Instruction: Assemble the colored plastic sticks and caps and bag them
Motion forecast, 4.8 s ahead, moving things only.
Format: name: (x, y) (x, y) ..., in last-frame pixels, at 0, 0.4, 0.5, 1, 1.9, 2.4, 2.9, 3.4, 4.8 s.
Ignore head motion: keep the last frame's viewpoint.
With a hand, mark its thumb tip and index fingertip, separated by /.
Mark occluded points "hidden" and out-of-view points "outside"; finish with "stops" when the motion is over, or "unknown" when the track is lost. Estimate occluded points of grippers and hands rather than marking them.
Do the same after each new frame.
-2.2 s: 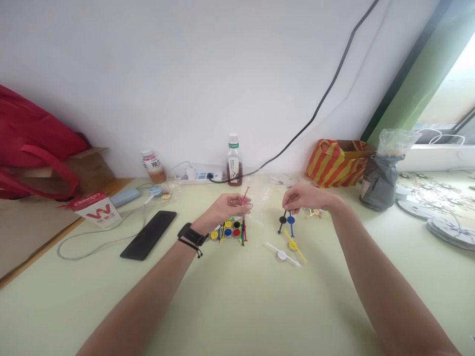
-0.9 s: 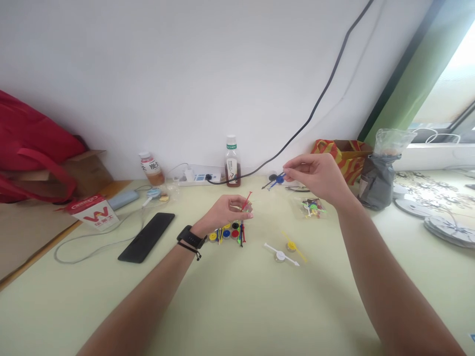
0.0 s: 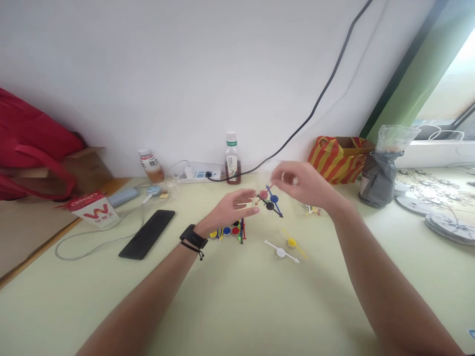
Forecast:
clear plastic zip bag: (266, 201) (265, 208) (266, 209) (262, 215) (253, 207) (252, 209) (254, 211) (256, 216) hidden
red stick-and-cap assembly: (263, 195) (257, 207) (258, 207) (256, 206) (244, 204) (245, 204) (247, 206) (251, 210) hidden
black and blue stick-and-cap pair: (272, 203) (268, 215) (267, 217) (263, 216) (254, 209) (255, 211) (256, 213) (258, 218) hidden
yellow stick-and-cap assembly: (292, 243) (292, 243) (292, 243) (292, 243) (292, 243) (296, 241) (280, 177) (267, 195) hidden
left hand: (258, 212)/(258, 195) (262, 220)/(259, 195) (265, 221)/(263, 203) (263, 208)/(262, 204) (259, 219)/(257, 204) (259, 220)/(257, 206) (260, 222)/(257, 210) (263, 226)/(254, 220) unknown
right hand: (275, 190)/(274, 195) (273, 193)/(271, 197) (273, 194)/(271, 198) (276, 184)/(278, 184) (284, 254)/(278, 244) (293, 248)/(284, 244) (294, 171)/(290, 170) (276, 193)/(270, 196) (272, 204)/(278, 210)

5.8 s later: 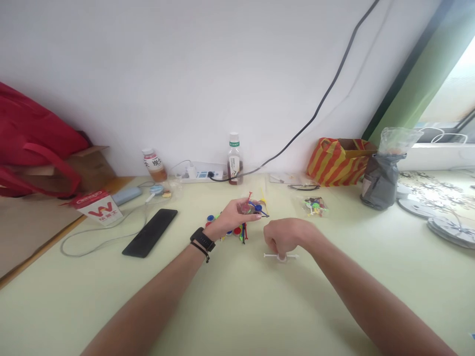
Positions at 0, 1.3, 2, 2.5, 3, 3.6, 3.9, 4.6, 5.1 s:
clear plastic zip bag: (257, 208) (262, 219) (262, 221) (264, 223) (267, 213) (259, 213) (256, 221) (251, 213) (262, 214)
red stick-and-cap assembly: (248, 204) (257, 211) (259, 213) (258, 216) hidden hidden hidden hidden hidden
black and blue stick-and-cap pair: (258, 209) (264, 221) (264, 223) (266, 225) (267, 218) (261, 216) (255, 225) (250, 217) (261, 219)
yellow stick-and-cap assembly: (262, 204) (271, 219) (271, 222) (272, 223) (276, 211) (269, 218) (265, 222) (268, 217) (270, 213)
white stick-and-cap assembly: (281, 257) (275, 197) (277, 212) (270, 212) (265, 200) (258, 207) hidden hidden hidden
left hand: (263, 217)/(263, 203) (267, 228)/(268, 220) (268, 229)/(269, 222) (271, 232)/(274, 225) (266, 212)/(267, 196) (260, 195)/(265, 193) (260, 193)/(264, 192) (255, 186)/(259, 184) (262, 198)/(263, 196)
right hand: (287, 260)/(282, 255) (278, 199)/(274, 197) (280, 214)/(284, 217) (271, 204)/(272, 212) (271, 197)/(274, 206) (262, 210)/(259, 212) (261, 217)/(254, 218) (259, 214)/(252, 213) (263, 202)/(265, 206)

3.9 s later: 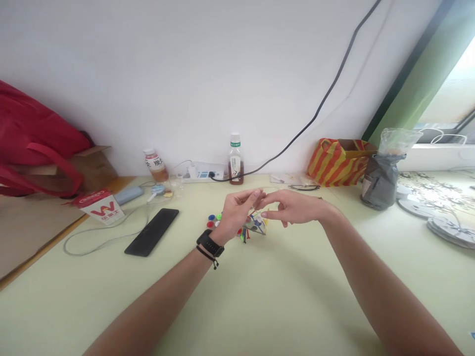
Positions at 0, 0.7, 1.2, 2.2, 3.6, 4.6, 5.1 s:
clear plastic zip bag: (258, 221) (252, 212) (263, 214) (267, 232) (265, 259) (262, 257) (263, 251)
red stick-and-cap assembly: hidden hidden hidden (257, 236) (253, 264) (251, 261) (252, 256)
black and blue stick-and-cap pair: (256, 224) (251, 216) (262, 219) (269, 243) (268, 273) (266, 270) (266, 264)
yellow stick-and-cap assembly: (266, 222) (269, 216) (271, 213) (281, 237) (277, 262) (274, 259) (275, 253)
white stick-and-cap assembly: hidden hidden hidden (268, 232) (265, 252) (262, 253) (263, 249)
left hand: (261, 193)/(265, 192) (256, 185)/(260, 184) (263, 198)/(264, 195) (269, 220)/(261, 218) (255, 228)/(255, 228) (254, 230)/(255, 226) (250, 228)/(251, 225)
right hand: (262, 216)/(255, 217) (260, 213)/(253, 213) (264, 201)/(266, 206) (285, 218)/(277, 213) (272, 228)/(269, 230) stops

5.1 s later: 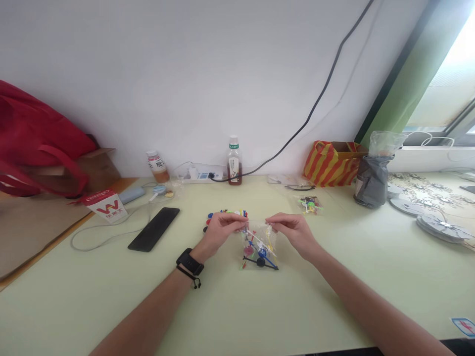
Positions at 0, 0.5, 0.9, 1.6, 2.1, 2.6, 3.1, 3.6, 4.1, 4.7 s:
clear plastic zip bag: (259, 245) (260, 244) (258, 243) (258, 242) (259, 240) (259, 241) (261, 242) (260, 246) (262, 256) (311, 240)
red stick-and-cap assembly: (249, 250) (249, 249) (248, 245) (247, 243) (248, 241) (248, 241) (250, 243) (249, 245) (251, 256) (299, 234)
black and blue stick-and-cap pair: (262, 257) (263, 256) (261, 252) (260, 250) (261, 246) (261, 247) (264, 247) (263, 251) (265, 263) (313, 247)
white stick-and-cap assembly: (259, 243) (260, 242) (258, 239) (258, 238) (258, 236) (258, 236) (260, 237) (258, 240) (261, 249) (308, 237)
left hand: (247, 224)/(248, 222) (251, 226)/(251, 224) (249, 226)/(249, 220) (250, 226)/(251, 222) (252, 226)/(251, 224) (251, 225)/(252, 226) (250, 227)/(252, 225) (254, 230)/(254, 230) (257, 236)/(253, 239) (255, 227)/(247, 238)
right hand: (270, 224)/(266, 223) (268, 222)/(267, 223) (270, 224)/(266, 220) (268, 225)/(266, 222) (271, 224)/(265, 223) (269, 223)/(270, 224) (273, 223)/(269, 224) (268, 226)/(267, 227) (264, 238)/(268, 243) (322, 237)/(320, 240)

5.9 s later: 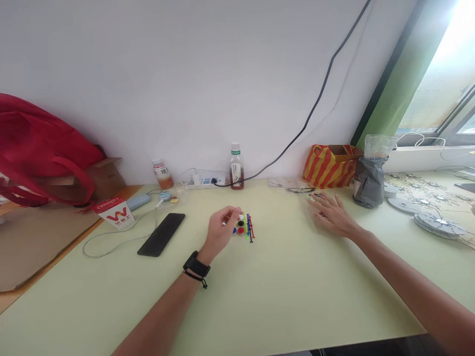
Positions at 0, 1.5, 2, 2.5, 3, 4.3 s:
red plastic stick: (252, 227) (264, 229) (268, 232) (270, 224) (269, 218) (261, 228)
red round plastic cap: (240, 230) (239, 230) (246, 225) (251, 223) (253, 223) (257, 227)
left hand: (240, 211)/(242, 217) (242, 233)/(244, 235) (248, 228)/(249, 225) (256, 228)/(253, 221) (259, 229)/(255, 221) (260, 232)/(261, 225)
right hand: (314, 214)/(307, 202) (268, 230)/(262, 233) (274, 230)/(269, 231) (274, 224)/(273, 227) (270, 220)/(270, 226) (266, 228)/(263, 229)

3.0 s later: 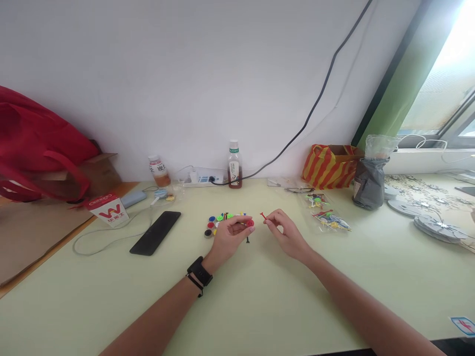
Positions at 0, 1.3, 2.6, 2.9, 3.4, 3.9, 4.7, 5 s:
red plastic stick: (266, 218) (257, 228) (260, 228) (259, 228) (259, 227) (256, 228) (270, 216) (265, 229)
red round plastic cap: (250, 222) (254, 227) (256, 227) (256, 226) (256, 226) (254, 227) (270, 217) (269, 232)
left hand: (255, 229)/(253, 220) (257, 232)/(258, 225) (256, 233)/(255, 226) (255, 232)/(254, 226) (257, 231)/(255, 223) (254, 229)/(254, 224) (242, 215)/(242, 217) (227, 209)/(227, 212)
right hand: (268, 220)/(267, 227) (263, 228)/(260, 229) (269, 224)/(267, 202) (269, 222)/(278, 244) (262, 233)/(258, 224) (267, 227)/(273, 245) (272, 220)/(270, 221) (273, 228)/(271, 231)

